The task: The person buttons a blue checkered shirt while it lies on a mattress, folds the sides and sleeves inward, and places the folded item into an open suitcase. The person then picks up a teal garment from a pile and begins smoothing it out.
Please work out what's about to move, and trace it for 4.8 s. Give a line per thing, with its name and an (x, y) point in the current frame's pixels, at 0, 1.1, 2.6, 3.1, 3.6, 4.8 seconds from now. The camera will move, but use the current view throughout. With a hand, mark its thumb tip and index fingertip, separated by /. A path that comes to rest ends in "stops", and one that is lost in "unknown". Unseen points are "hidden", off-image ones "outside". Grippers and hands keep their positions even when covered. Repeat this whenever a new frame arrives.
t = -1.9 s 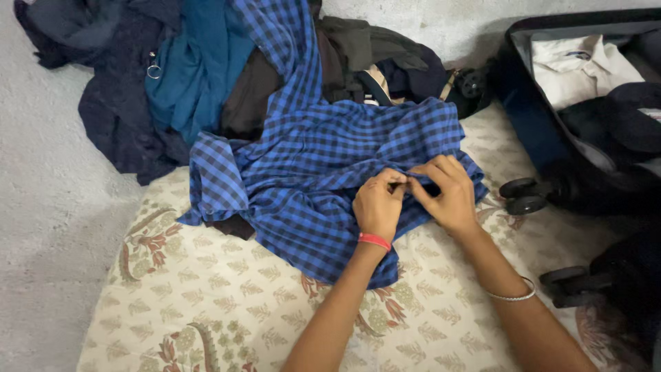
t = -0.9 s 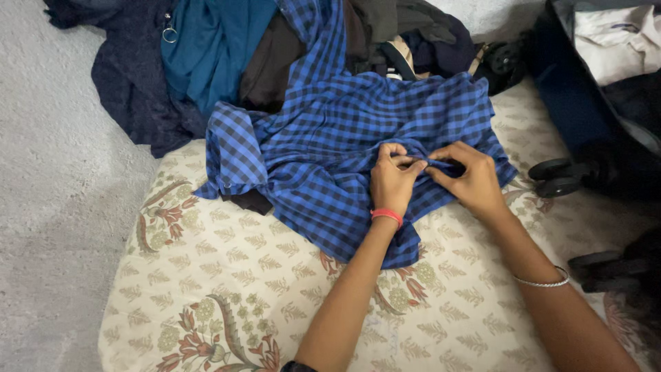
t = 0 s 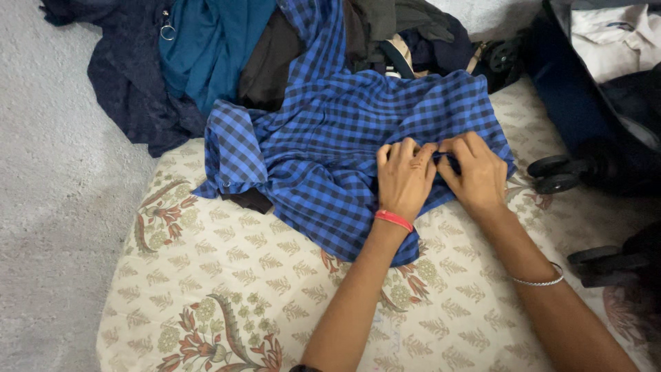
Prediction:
left hand: (431, 160)/(432, 148) (419, 170)/(422, 159) (406, 161)/(398, 159) (409, 160)/(391, 150) (411, 159)/(393, 150) (416, 160)/(416, 151)
right hand: (440, 159)/(444, 150) (503, 110)/(496, 103) (418, 167)/(417, 158) (417, 166)/(417, 157) (418, 166)/(418, 155) (423, 166)/(429, 160)

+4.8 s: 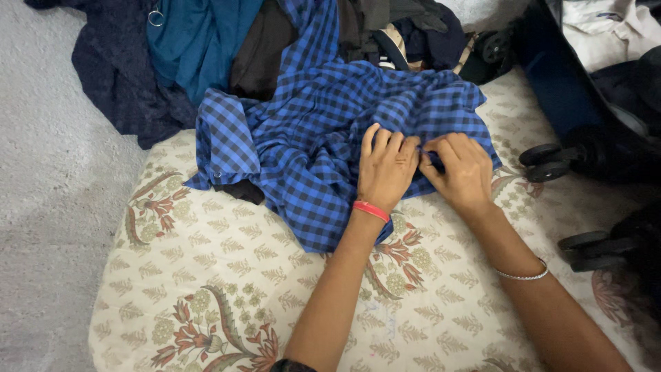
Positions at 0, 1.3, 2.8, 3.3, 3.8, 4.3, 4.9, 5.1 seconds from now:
blue checkered shirt: (330, 139) (330, 136) (334, 134) (346, 161) (343, 171) (357, 189) stops
left hand: (416, 151)/(416, 141) (396, 145)/(395, 138) (406, 149)/(402, 147) (325, 91)/(284, 46) (238, 184)/(218, 165) (287, 193)/(268, 161) (281, 201)/(280, 181) (284, 188)/(289, 159)
right hand: (424, 156)/(430, 150) (443, 145)/(447, 133) (488, 132)/(509, 112) (410, 118)/(427, 75) (496, 191)/(487, 165) (496, 149)/(508, 130) (521, 137)/(538, 129) (544, 120)/(553, 115)

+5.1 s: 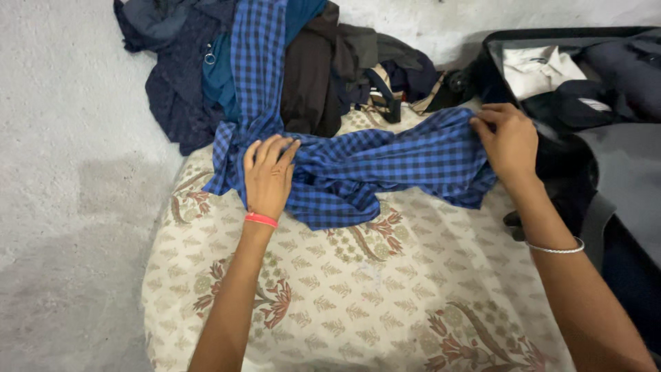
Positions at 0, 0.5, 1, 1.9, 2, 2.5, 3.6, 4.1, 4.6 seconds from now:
blue checkered shirt: (346, 165) (348, 167) (349, 172) (347, 207) (351, 214) (352, 73) (351, 240) stops
left hand: (292, 166)/(296, 144) (277, 149)/(275, 140) (309, 193)/(289, 197) (308, 194)/(307, 197) (306, 196)/(308, 202) (265, 77)/(250, 67) (154, 239)/(169, 237) (259, 172)/(258, 146) (290, 195)/(293, 182)
right hand: (474, 121)/(481, 118) (471, 177)/(456, 147) (495, 125)/(490, 125) (420, 186)/(415, 187) (424, 189)/(417, 190) (527, 73)/(522, 79) (290, 173)/(290, 169) (326, 187)/(320, 175) (318, 151)/(337, 147)

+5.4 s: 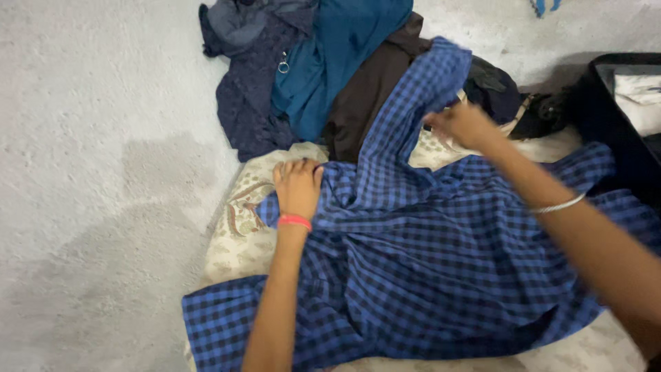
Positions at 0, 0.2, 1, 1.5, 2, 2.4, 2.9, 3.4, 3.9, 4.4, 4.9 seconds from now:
blue checkered shirt: (418, 253) (417, 256) (403, 238) (408, 232) (373, 217) (373, 221) (370, 222) (379, 214) (374, 207) (383, 209) (389, 218)
left hand: (323, 169)/(315, 165) (326, 183)/(306, 156) (272, 172)/(275, 172) (328, 207)/(300, 218) (244, 237)/(226, 237) (266, 201)/(248, 188) (368, 150)/(372, 148) (366, 129)/(379, 101) (481, 194)/(464, 192) (603, 297)/(609, 276) (494, 207)/(485, 203)
right hand: (434, 124)/(433, 124) (422, 160)/(420, 158) (350, 159)/(339, 137) (347, 110)/(345, 105) (299, 105)/(293, 97) (319, 141)/(295, 124) (526, 154)/(533, 146) (530, 141)/(539, 129) (553, 159)/(561, 170) (594, 189)/(596, 178) (511, 184)/(521, 169)

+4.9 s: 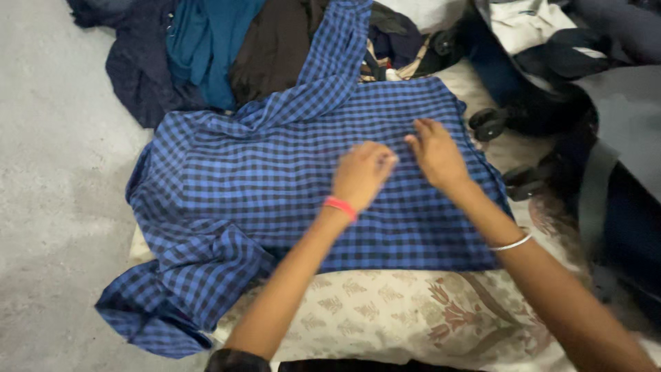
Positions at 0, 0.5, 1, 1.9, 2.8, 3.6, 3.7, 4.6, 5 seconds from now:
blue checkered shirt: (310, 191) (316, 195) (307, 187) (322, 207) (320, 209) (316, 207) (319, 205) (332, 214) (340, 214)
left hand: (396, 161)/(389, 159) (314, 147)/(317, 139) (295, 100)/(305, 82) (287, 155)/(298, 144) (354, 136)/(350, 122) (345, 134)/(344, 124) (346, 138)/(342, 128) (216, 167)/(229, 169) (220, 152)/(228, 166)
right hand: (411, 138)/(418, 123) (399, 111)/(398, 106) (397, 101)/(390, 87) (436, 154)/(428, 147) (441, 135)/(438, 119) (420, 110)/(423, 102) (385, 127)/(396, 108) (324, 93)/(323, 94) (268, 134)/(258, 131)

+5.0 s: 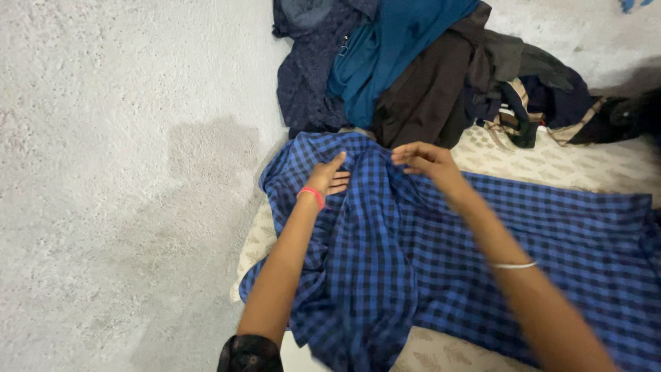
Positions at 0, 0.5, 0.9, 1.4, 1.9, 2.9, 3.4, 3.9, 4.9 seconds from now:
blue checkered shirt: (439, 253) (441, 249) (443, 243) (431, 240) (439, 249) (429, 245) (428, 243) (431, 243) (437, 247)
left hand: (342, 155)/(341, 168) (296, 145)/(293, 141) (320, 129)/(300, 145) (311, 136)/(300, 152) (296, 133)/(287, 119) (330, 164)/(343, 173) (342, 169)/(339, 171) (340, 163)/(336, 165) (367, 168)/(361, 155)
right hand: (403, 156)/(392, 149) (372, 186)/(377, 159) (369, 199)/(369, 179) (366, 203)/(371, 168) (368, 202)/(374, 170) (360, 219)/(356, 217) (419, 180)/(415, 159) (533, 181)/(529, 161) outside

